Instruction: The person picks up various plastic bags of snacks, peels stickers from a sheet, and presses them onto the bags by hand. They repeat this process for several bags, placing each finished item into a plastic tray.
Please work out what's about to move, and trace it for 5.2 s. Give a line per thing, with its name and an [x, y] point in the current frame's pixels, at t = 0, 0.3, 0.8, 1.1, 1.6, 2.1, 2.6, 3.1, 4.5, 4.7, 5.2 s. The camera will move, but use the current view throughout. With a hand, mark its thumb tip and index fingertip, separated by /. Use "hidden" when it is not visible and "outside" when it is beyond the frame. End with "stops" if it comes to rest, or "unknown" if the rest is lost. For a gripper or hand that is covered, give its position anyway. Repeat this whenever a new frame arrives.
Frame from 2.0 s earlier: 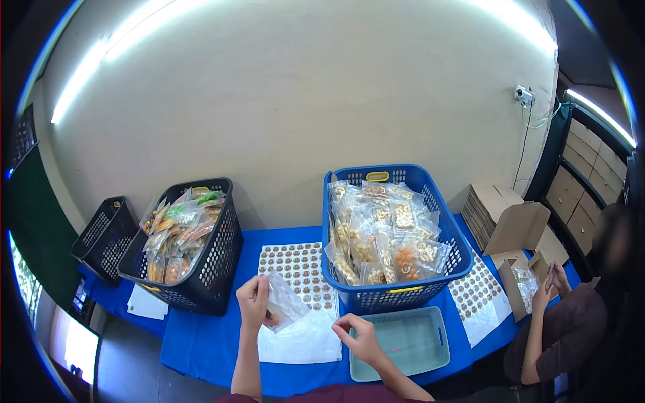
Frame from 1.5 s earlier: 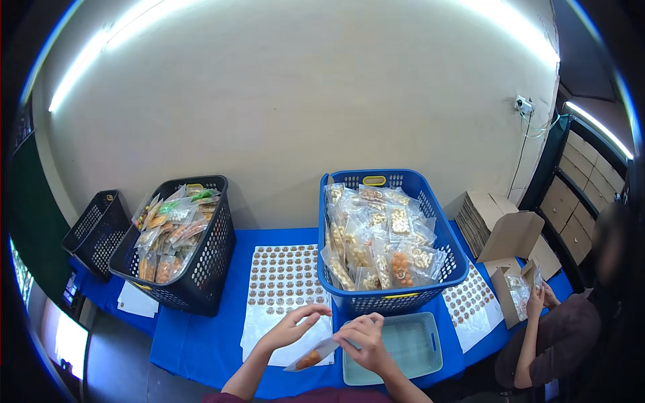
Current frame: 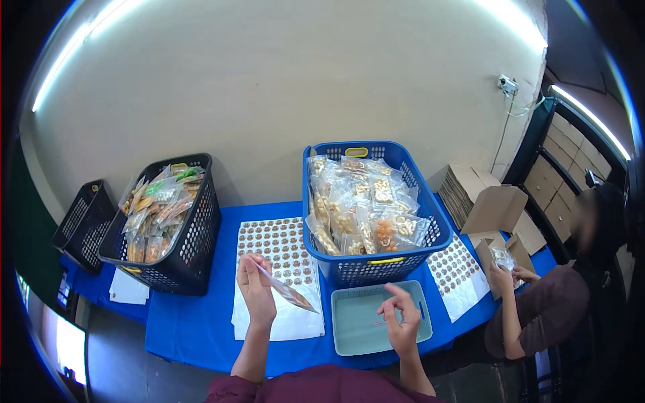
clear bag of orange snack balls: [285, 289] [320, 298] [340, 325] [330, 324] [313, 335] [379, 254] [379, 237] stops
clear bag of orange snack balls: [155, 249] [155, 249] [155, 249] [155, 249] [155, 249] [155, 249] [155, 249] [155, 249] [155, 249] [145, 251] [139, 240]
left hand: [246, 259]/[260, 266] [286, 263]/[297, 274] [323, 288]/[337, 299] [293, 306]/[306, 310] [275, 313]/[287, 320] [258, 313]/[263, 307] [265, 321]/[269, 317] [197, 297]/[202, 293] [145, 245]/[142, 241] [137, 234]/[132, 229] [125, 251]/[125, 244]
right hand: [386, 304]/[392, 285] [359, 329]/[358, 313] [375, 335]/[358, 331] [353, 339]/[347, 333] [341, 333]/[330, 335] [402, 274]/[392, 273] [334, 325]/[331, 331] [329, 316]/[325, 314] [268, 331]/[265, 329] [261, 329]/[259, 328] [234, 318]/[234, 314]

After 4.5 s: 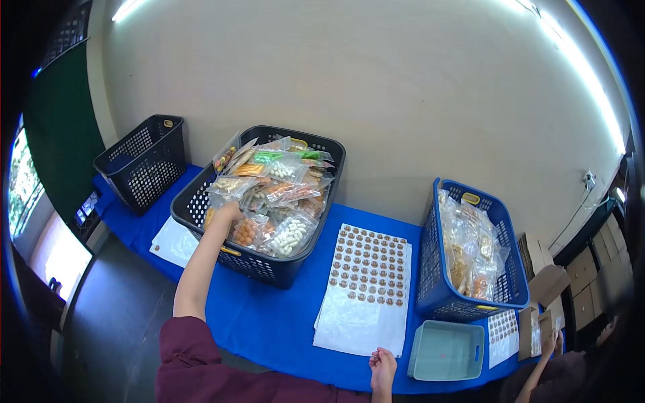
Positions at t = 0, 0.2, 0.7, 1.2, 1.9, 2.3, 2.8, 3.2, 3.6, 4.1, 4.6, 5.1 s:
clear bag of orange snack balls: [248, 231] [244, 229] [273, 227] [322, 308] [328, 310] [315, 304] [307, 306] [313, 304] [312, 307] [318, 310] [332, 309] [341, 314]
round brown sticker: hidden hidden hidden [357, 293] [357, 293] [357, 293] [357, 293] [353, 291] [347, 297] [357, 293] [362, 307] [343, 314]
left hand: [242, 220]/[236, 212] [241, 206]/[234, 197] [251, 237]/[250, 227] [299, 287]/[300, 280] [312, 292]/[314, 287] [319, 304]/[308, 291] [305, 302]/[305, 292] [311, 298]/[310, 291] [311, 300]/[312, 295] [318, 307]/[321, 305] [332, 309]/[339, 302] [333, 308]/[344, 305]
right hand: [382, 352]/[379, 349] [378, 350]/[375, 347] [362, 337]/[359, 332] [350, 333]/[350, 306] [354, 321]/[347, 314] [325, 325]/[324, 314] [348, 302]/[356, 293] [348, 302]/[351, 295] [346, 307]/[349, 302] [359, 296]/[360, 292] [366, 310]/[363, 305] [350, 316]/[359, 303]

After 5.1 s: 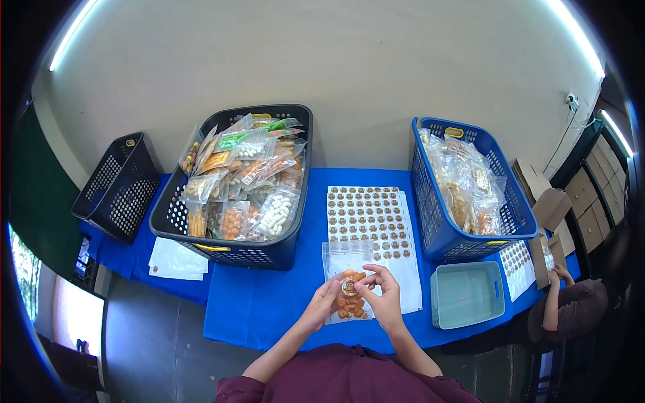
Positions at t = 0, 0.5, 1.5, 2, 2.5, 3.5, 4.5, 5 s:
clear bag of orange snack balls: [349, 284] [349, 284] [355, 284] [357, 287] [361, 295] [410, 288] [486, 293] [474, 295]
round brown sticker: [350, 286] [350, 288] [356, 287] [359, 291] [364, 300] [418, 287] [496, 292] [484, 295]
left hand: [337, 281]/[349, 274] [353, 296]/[351, 275] [356, 291]/[357, 276] [355, 289]/[359, 278] [355, 296]/[362, 286] [409, 285]/[413, 280] [489, 296]/[481, 286] [476, 295]/[469, 287]
right hand: [358, 286]/[364, 269] [359, 290]/[376, 267] [363, 287]/[363, 277] [365, 291]/[364, 281] [370, 304]/[368, 287] [414, 292]/[412, 285] [491, 290]/[483, 289] [473, 306]/[465, 296]

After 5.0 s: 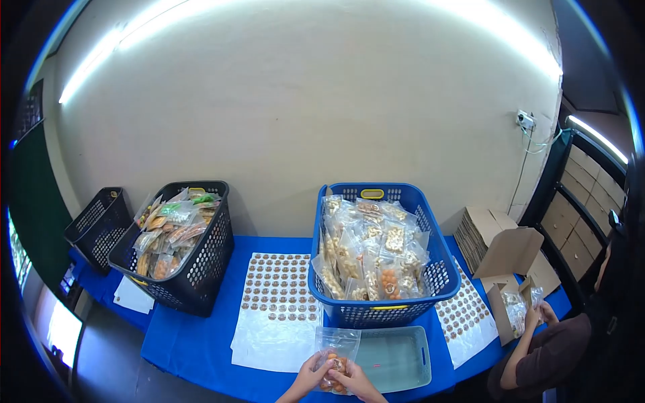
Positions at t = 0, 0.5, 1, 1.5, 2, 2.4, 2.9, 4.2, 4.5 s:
clear bag of orange snack balls: [336, 362] [327, 364] [330, 368] [340, 366] [332, 361] [339, 369] [246, 338] [267, 349] [222, 324]
round brown sticker: [333, 363] [327, 364] [332, 370] [342, 372] [330, 365] hidden hidden hidden hidden
left hand: [332, 361]/[333, 352] [323, 364]/[329, 360] [328, 371]/[332, 364] [326, 351]/[336, 351] [322, 339]/[329, 343] [350, 357]/[351, 356] [227, 309]/[239, 323] [251, 330]/[254, 337] [192, 304]/[202, 312]
right hand: [331, 372]/[330, 361] [327, 368]/[324, 363] [333, 369]/[327, 367] [338, 376]/[338, 368] [344, 376]/[346, 362] [359, 370]/[364, 372] [329, 381]/[332, 376] [285, 372]/[293, 370] [301, 387]/[306, 386]

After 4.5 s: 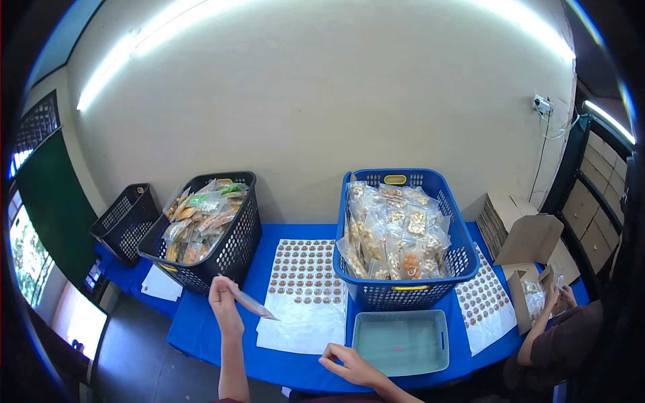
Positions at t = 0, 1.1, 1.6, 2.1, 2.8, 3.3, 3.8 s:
clear bag of orange snack balls: [250, 303] [410, 338] [403, 324] [433, 246] [401, 260] stops
round brown sticker: hidden [412, 340] [404, 325] [430, 250] hidden hidden hidden
left hand: [222, 281]/[232, 288] [380, 349]/[386, 344] [361, 353]/[365, 344] [266, 345]/[270, 341] [257, 320]/[261, 317] [177, 253]/[180, 251] [179, 248]/[179, 239]
right hand: [322, 361]/[326, 361] [383, 367]/[381, 362] [403, 349]/[397, 348] [432, 270]/[440, 265] [349, 333]/[347, 334] [298, 305]/[296, 304] [276, 323]/[277, 322]

